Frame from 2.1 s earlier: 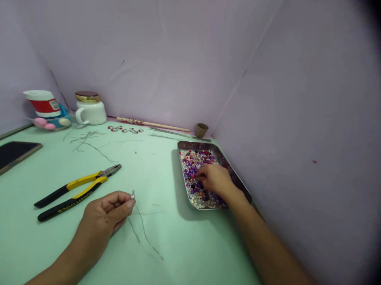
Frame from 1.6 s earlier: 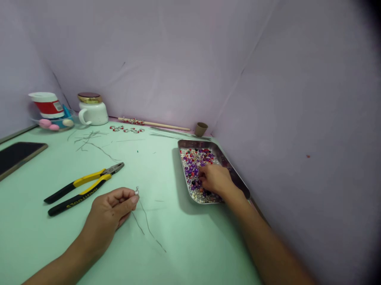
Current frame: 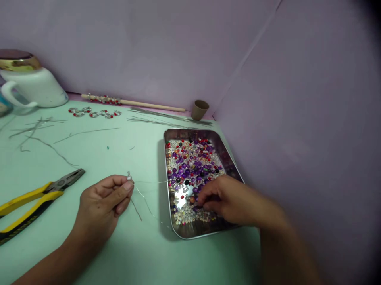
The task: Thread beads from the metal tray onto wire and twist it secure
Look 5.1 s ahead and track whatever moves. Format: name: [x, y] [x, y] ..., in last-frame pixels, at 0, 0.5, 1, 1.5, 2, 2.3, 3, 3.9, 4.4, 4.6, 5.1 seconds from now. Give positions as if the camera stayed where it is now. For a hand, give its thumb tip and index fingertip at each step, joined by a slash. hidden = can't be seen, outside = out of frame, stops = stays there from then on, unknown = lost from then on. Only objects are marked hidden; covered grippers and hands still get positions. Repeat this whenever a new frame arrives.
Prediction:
left hand: [133, 186]/[129, 184] [135, 187]/[132, 185] [136, 187]/[132, 185] [136, 186]/[134, 185] [136, 186]/[134, 187] [136, 186]/[135, 186] [135, 187]/[133, 192] unknown
right hand: [209, 204]/[197, 209] [194, 216]/[183, 220] [211, 159]/[204, 147] [204, 174]/[197, 168] [193, 200]/[188, 206] [190, 203]/[187, 205] [185, 195]/[180, 198] outside outside outside outside

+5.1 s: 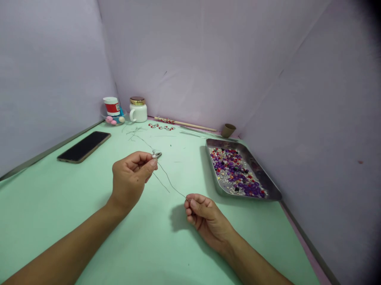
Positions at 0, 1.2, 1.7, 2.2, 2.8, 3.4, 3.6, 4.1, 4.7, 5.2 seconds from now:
thin silver wire with beads: [158, 162] [164, 180] [170, 182] [170, 183] [174, 183] [174, 182] [174, 183] [178, 184] [175, 182] [178, 186]
left hand: [157, 162]/[156, 162] [161, 169]/[158, 172] [166, 177]/[162, 178] [167, 177]/[163, 179] [170, 178]/[166, 181] [169, 178]/[166, 181] [170, 178]/[167, 181] [171, 178]/[168, 181] [170, 178]/[166, 179] [172, 178]/[168, 182]
right hand: [190, 201]/[188, 198] [192, 197]/[191, 194] [194, 200]/[194, 195] [195, 202]/[193, 200] [202, 198]/[208, 218] [202, 200]/[199, 196] [203, 200]/[201, 204] [210, 193]/[202, 211] [204, 202]/[202, 197] [206, 197]/[212, 215]

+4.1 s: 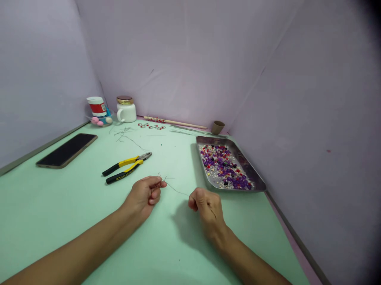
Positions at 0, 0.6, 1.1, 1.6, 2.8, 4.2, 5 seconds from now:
thin silver wire with beads: [167, 183] [165, 181] [168, 184] [164, 180] [164, 179] [169, 183] [182, 200]
left hand: [161, 178]/[158, 181] [159, 177]/[155, 179] [162, 178]/[158, 182] [158, 175]/[155, 178] [158, 174]/[155, 177] [168, 182]/[165, 188] [182, 199]/[176, 201]
right hand: [198, 189]/[191, 207] [192, 198]/[190, 194] [194, 194]/[200, 210] [203, 188]/[192, 191] [190, 195]/[188, 197] [185, 199]/[183, 187] [181, 192]/[181, 197]

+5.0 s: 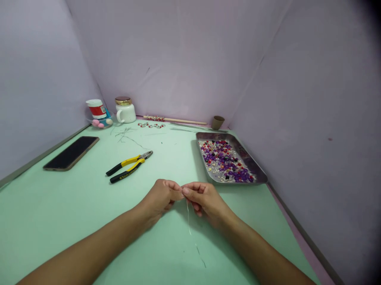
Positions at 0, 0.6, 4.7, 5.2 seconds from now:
thin silver wire with beads: [184, 195] [186, 190] [199, 186] [192, 190]
left hand: [184, 194]/[178, 196] [175, 174]/[170, 181] unknown
right hand: [183, 188]/[183, 192] [189, 186]/[192, 190] [208, 193]/[201, 188] [199, 193]/[198, 200]

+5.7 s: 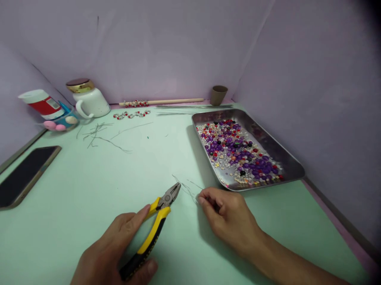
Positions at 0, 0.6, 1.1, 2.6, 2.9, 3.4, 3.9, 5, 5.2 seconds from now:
thin silver wire with beads: [196, 198] [198, 198] [198, 204] [201, 206] [201, 206] [202, 205] [202, 206] [190, 221] [168, 248]
yellow and black pliers: [155, 215] [162, 208] [161, 207] [152, 200] [153, 202] [139, 194] [143, 192] [60, 164] [58, 167]
left hand: [151, 250]/[150, 208] [156, 239]/[159, 199] [156, 242]/[158, 201] [147, 223]/[149, 192] [148, 225]/[150, 193] [143, 218]/[139, 188] [142, 220]/[139, 187] [78, 169]/[73, 159] [123, 200]/[131, 183]
right hand: [203, 200]/[201, 209] [203, 198]/[203, 208] [201, 202]/[201, 213] [204, 208]/[205, 213] [204, 207]/[206, 213] [205, 208]/[206, 213] [205, 207]/[206, 212] [193, 219]/[198, 225] [189, 241]/[187, 251]

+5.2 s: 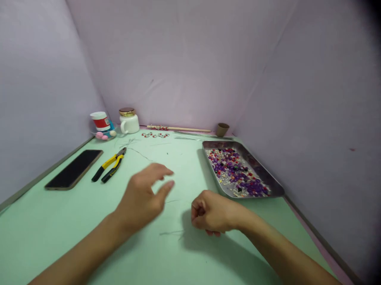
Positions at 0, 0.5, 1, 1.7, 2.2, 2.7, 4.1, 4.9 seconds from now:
thin silver wire with beads: [188, 226] [184, 190] [184, 201] [182, 206] [183, 207] [184, 203] [183, 202] [187, 204]
left hand: [168, 182]/[170, 175] [174, 186]/[171, 192] [180, 198]/[183, 200] [177, 204]/[182, 206] [181, 201]/[180, 206] [184, 199]/[182, 206] [187, 200]/[182, 206] [188, 204]/[181, 209]
right hand: [202, 224]/[200, 228] [185, 196]/[188, 194] [183, 205]/[186, 204] [184, 212]/[185, 211] [185, 212]/[186, 212] [182, 205]/[184, 199] [184, 201]/[185, 200] [187, 198]/[189, 203]

